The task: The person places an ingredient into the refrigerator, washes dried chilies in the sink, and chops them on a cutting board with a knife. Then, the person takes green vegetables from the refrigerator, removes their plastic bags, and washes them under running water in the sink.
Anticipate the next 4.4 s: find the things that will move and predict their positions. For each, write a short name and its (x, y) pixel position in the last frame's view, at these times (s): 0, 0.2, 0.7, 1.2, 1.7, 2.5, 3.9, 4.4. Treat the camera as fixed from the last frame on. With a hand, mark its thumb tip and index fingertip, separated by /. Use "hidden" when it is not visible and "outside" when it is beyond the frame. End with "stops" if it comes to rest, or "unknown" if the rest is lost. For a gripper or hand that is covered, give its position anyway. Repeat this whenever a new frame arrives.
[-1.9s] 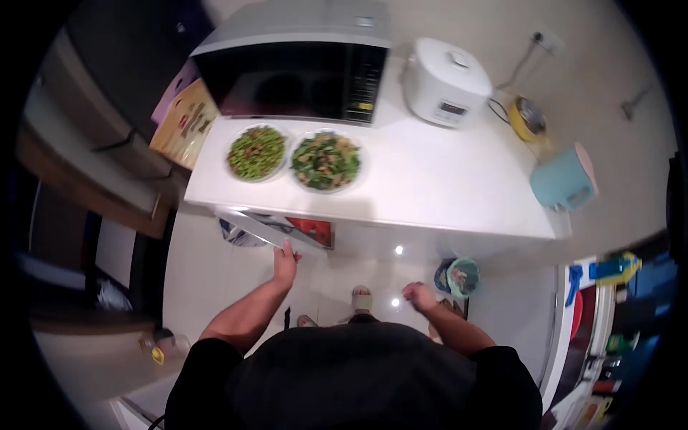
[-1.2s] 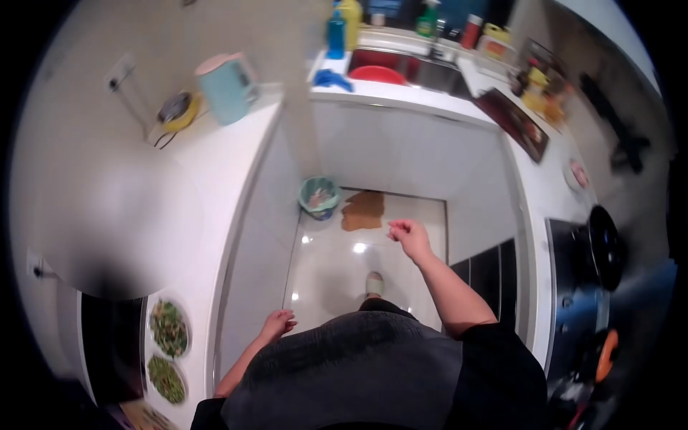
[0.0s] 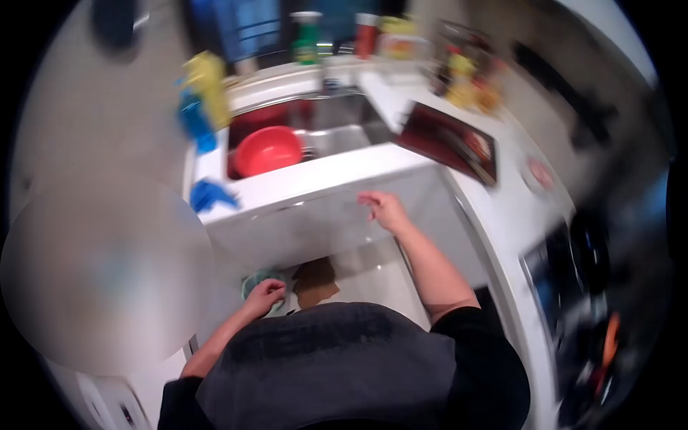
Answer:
left hand: (284, 289)/(285, 286) (307, 265)/(308, 262) (419, 288)/(422, 286) (481, 300)/(486, 297) (462, 259)/(481, 238) outside unknown
right hand: (370, 204)/(361, 195) (419, 270)/(416, 269) (465, 313)/(463, 303) (487, 324)/(486, 307) (511, 317)/(509, 310) outside unknown

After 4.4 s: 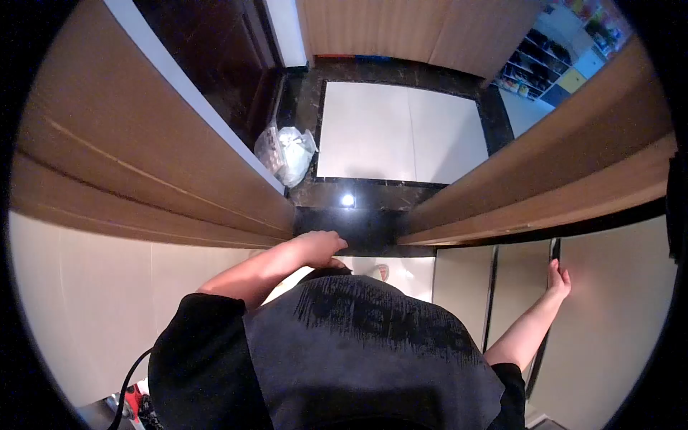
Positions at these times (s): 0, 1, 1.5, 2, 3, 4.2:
refrigerator door: (607, 312) outside outside outside outside outside
left hand: (338, 264)/(343, 245) (346, 256)/(359, 247) (434, 325)/(448, 318) (518, 321)/(528, 322) (605, 294)/(611, 299) (600, 299)/(605, 303)
right hand: (561, 271)/(559, 265) (440, 408)/(444, 396) outside outside (543, 347)/(546, 345) (607, 308)/(611, 307)

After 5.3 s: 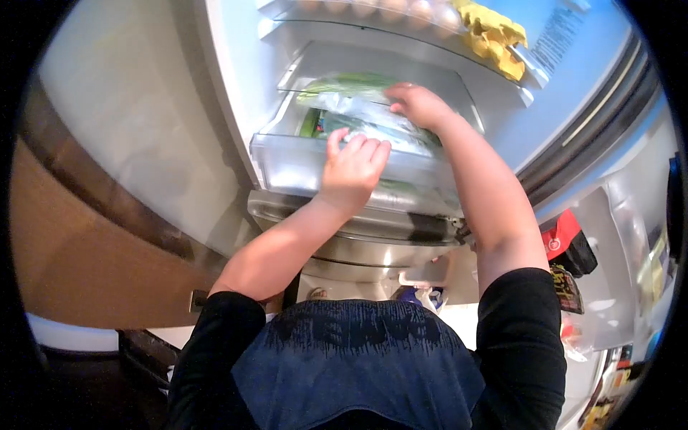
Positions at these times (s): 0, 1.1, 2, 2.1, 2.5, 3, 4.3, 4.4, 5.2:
refrigerator door: (613, 253) (613, 253) (613, 253) (613, 253) (613, 253) (588, 249) (440, 123) stops
clear crisper drawer: (360, 150) (322, 167) (382, 119) (383, 115) (391, 125) (391, 125) hidden hidden hidden
bunch of garlic chives: (360, 91) (387, 140) (547, 367) (528, 390) (498, 359) (360, 357) outside (407, 406) (570, 337)
clear plastic bag: (371, 107) (403, 153) (554, 330) (538, 354) (499, 349) (402, 340) (394, 394) (426, 366) (566, 339)
plastic bag of green stalks: hidden (412, 154) (539, 337) (523, 361) (491, 359) (413, 367) (412, 405) (441, 382) (567, 347)
left hand: (375, 161)/(384, 147) (376, 199)/(385, 179) (385, 144)/(412, 119) (390, 146)/(411, 112) (400, 402)/(463, 328) (372, 392)/(376, 360) (410, 423)/(399, 389) (440, 404)/(432, 371) (569, 342)/(564, 340)
right hand: (392, 109)/(388, 94) (400, 182)/(411, 151) (635, 305)/(631, 280) (611, 342)/(610, 312) (532, 337)/(536, 308) (620, 374)/(622, 366) (514, 413)/(522, 413) (511, 418)/(520, 414) (567, 360)/(569, 356)

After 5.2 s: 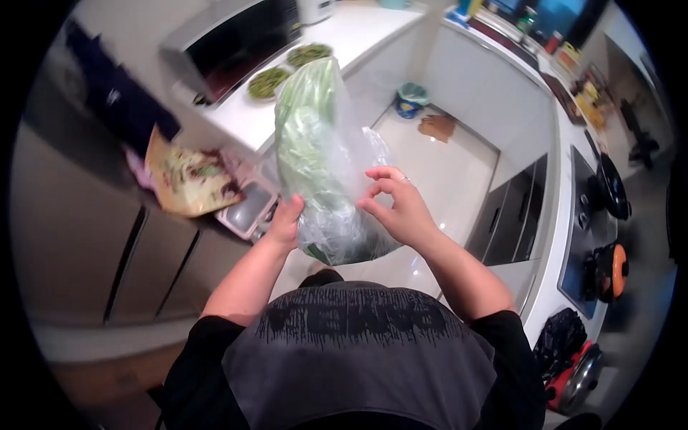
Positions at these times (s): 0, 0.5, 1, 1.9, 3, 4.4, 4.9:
bunch of garlic chives: (312, 167) (428, 93) (492, 81) (495, 45) (499, 31) (473, 29) (473, 30)
clear plastic bag: (328, 167) (449, 102) (500, 81) (498, 47) (496, 32) (480, 31) (478, 30)
plastic bag of green stalks: (333, 183) (444, 110) (495, 94) (492, 54) (458, 20) (363, 25) (363, 25)
left hand: (293, 194)/(322, 175) (419, 77)/(432, 94) (485, 75)/(487, 78) (492, 51)/(489, 43) (441, 8)/(437, 9) (477, 23)/(476, 26) (469, 19)/(478, 28)
right hand: (364, 204)/(368, 186) (478, 113)/(473, 115) (514, 89)/(509, 86) (494, 47)/(495, 46) (496, 23)/(493, 23) (499, 25)/(502, 27) (486, 21)/(487, 19)

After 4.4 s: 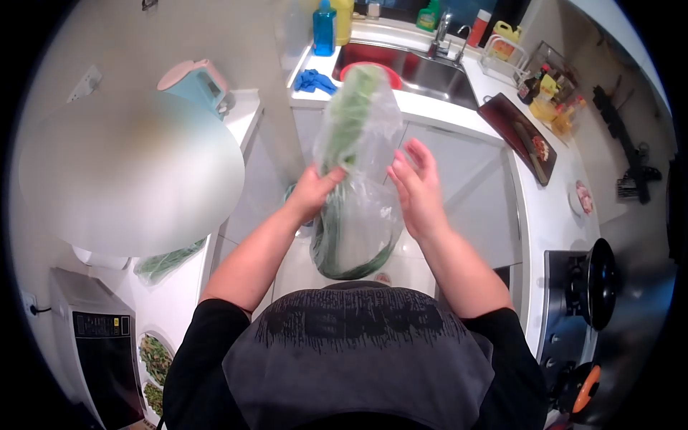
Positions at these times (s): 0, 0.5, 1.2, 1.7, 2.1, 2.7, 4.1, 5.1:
bunch of garlic chives: (339, 183) (338, 185) (362, 193) (348, 207) (357, 219) (375, 188) (415, 129) (385, 158)
clear plastic bag: (355, 177) (351, 174) (364, 193) (346, 206) (351, 216) (367, 216) hidden (305, 195)
left hand: (342, 168)/(342, 154) (318, 159)/(348, 160) (334, 171)/(320, 146) (315, 163)/(304, 163) (278, 151)/(286, 150) (309, 156)/(329, 165) (335, 215)/(330, 211) (307, 202)/(303, 197)
right hand: (401, 159)/(411, 143) (362, 166)/(363, 147) (336, 171)/(343, 154) (319, 197)/(329, 169) (332, 219)/(316, 186) (374, 190)/(350, 165) (465, 92)/(461, 91) (400, 140)/(406, 138)

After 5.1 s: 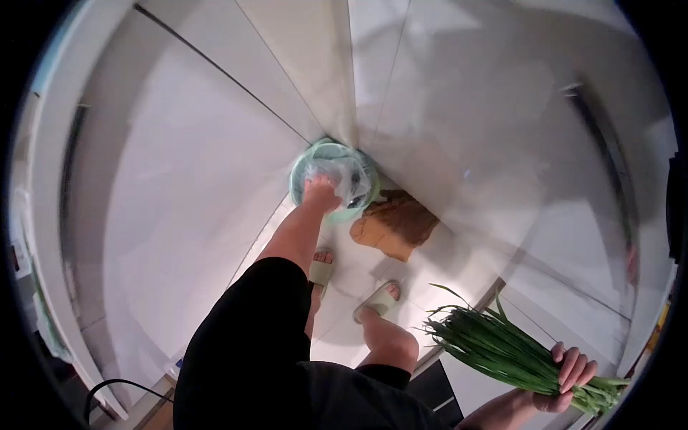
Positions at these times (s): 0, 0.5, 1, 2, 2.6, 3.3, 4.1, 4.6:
bunch of garlic chives: (516, 355) (583, 419) hidden hidden hidden hidden hidden hidden
left hand: (333, 196)/(332, 180) (348, 203)/(343, 184) unknown

